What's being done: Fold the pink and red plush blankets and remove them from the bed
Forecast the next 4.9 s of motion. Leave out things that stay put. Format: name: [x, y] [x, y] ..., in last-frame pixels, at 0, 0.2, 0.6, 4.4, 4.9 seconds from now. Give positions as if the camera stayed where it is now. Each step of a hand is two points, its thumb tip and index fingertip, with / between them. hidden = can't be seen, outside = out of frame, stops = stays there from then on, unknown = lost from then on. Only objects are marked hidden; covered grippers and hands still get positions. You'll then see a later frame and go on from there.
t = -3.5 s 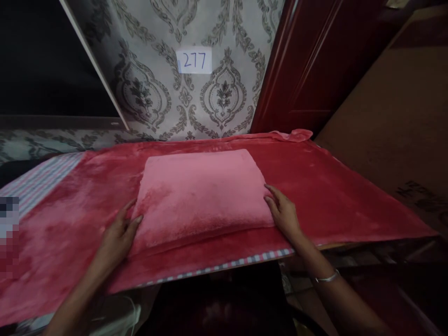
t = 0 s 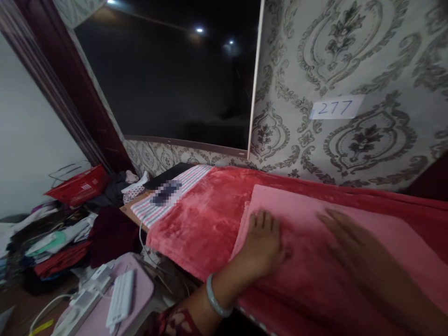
left hand: [295, 252]/[279, 220] [284, 251]/[273, 220] [279, 243]/[273, 220] unknown
right hand: [314, 234]/[303, 212] [284, 226]/[275, 209] [375, 224]/[375, 212] unknown

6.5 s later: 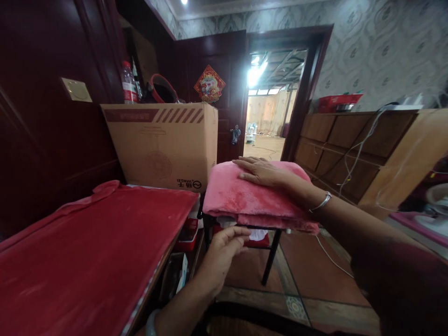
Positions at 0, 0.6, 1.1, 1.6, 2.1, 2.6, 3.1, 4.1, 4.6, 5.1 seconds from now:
red plush blanket: [74, 266] [74, 266] [74, 266] [74, 266] [74, 266] [74, 266] [74, 266] outside outside outside
left hand: [247, 238]/[250, 235] [92, 314]/[101, 304] outside outside outside unknown
right hand: [237, 178]/[231, 163] [233, 200]/[223, 181] [192, 268]/[178, 242] outside outside outside/[119, 331] [149, 318]/[129, 323] [133, 323]/[121, 329] [75, 323]/[67, 317] outside

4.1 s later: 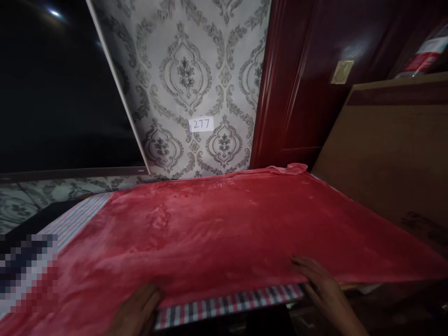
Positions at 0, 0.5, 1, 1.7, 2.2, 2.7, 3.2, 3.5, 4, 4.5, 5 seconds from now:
left hand: [149, 310]/[164, 292] [178, 243]/[185, 229] [200, 213]/[200, 203] [175, 209]/[177, 207] [166, 211]/[164, 210] [165, 209]/[163, 208] [156, 203]/[159, 205] [155, 203]/[160, 204] [156, 203]/[160, 204] [148, 206]/[150, 206] [144, 207]/[144, 210]
right hand: [298, 277]/[286, 266] [276, 234]/[269, 224] [247, 216]/[244, 205] [255, 208]/[251, 202] [225, 207]/[223, 207] [226, 204]/[225, 209] [228, 199]/[227, 202] [228, 199]/[226, 202] [223, 202]/[222, 206] [225, 200]/[225, 203] [224, 200]/[224, 203]

